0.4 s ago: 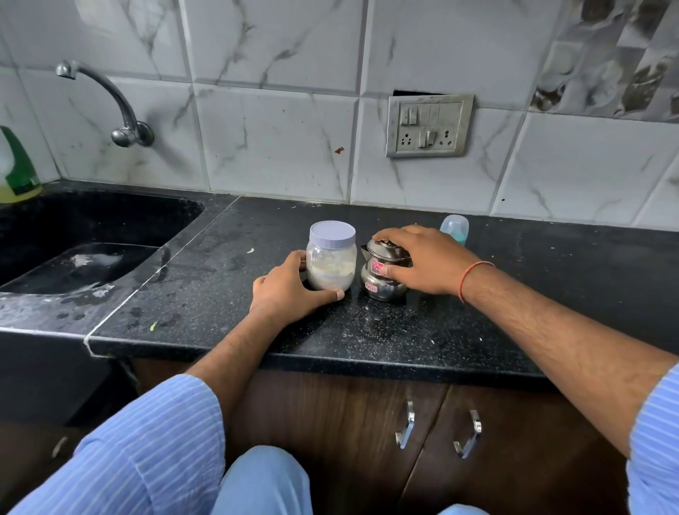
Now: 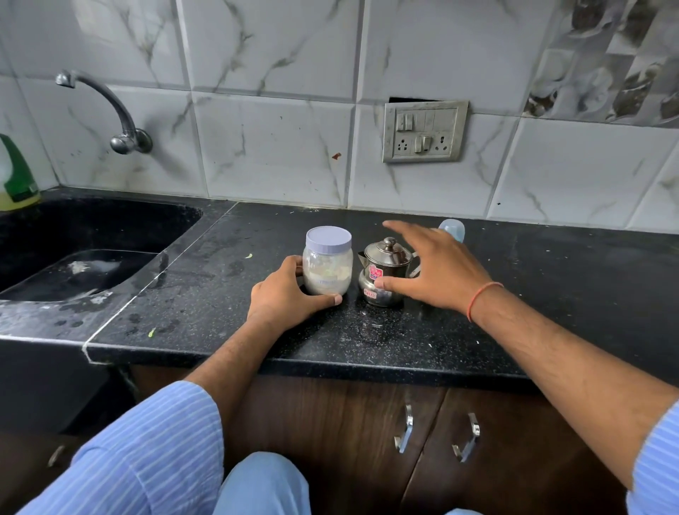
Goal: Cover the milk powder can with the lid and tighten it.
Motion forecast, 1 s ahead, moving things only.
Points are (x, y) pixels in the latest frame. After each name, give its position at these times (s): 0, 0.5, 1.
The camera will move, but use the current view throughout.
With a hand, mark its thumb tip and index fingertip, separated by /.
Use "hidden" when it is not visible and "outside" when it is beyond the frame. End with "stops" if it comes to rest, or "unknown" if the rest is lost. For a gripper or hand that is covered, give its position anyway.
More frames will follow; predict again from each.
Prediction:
right hand: (380, 280)/(386, 226) (429, 283)/(460, 254) (433, 288)/(452, 268)

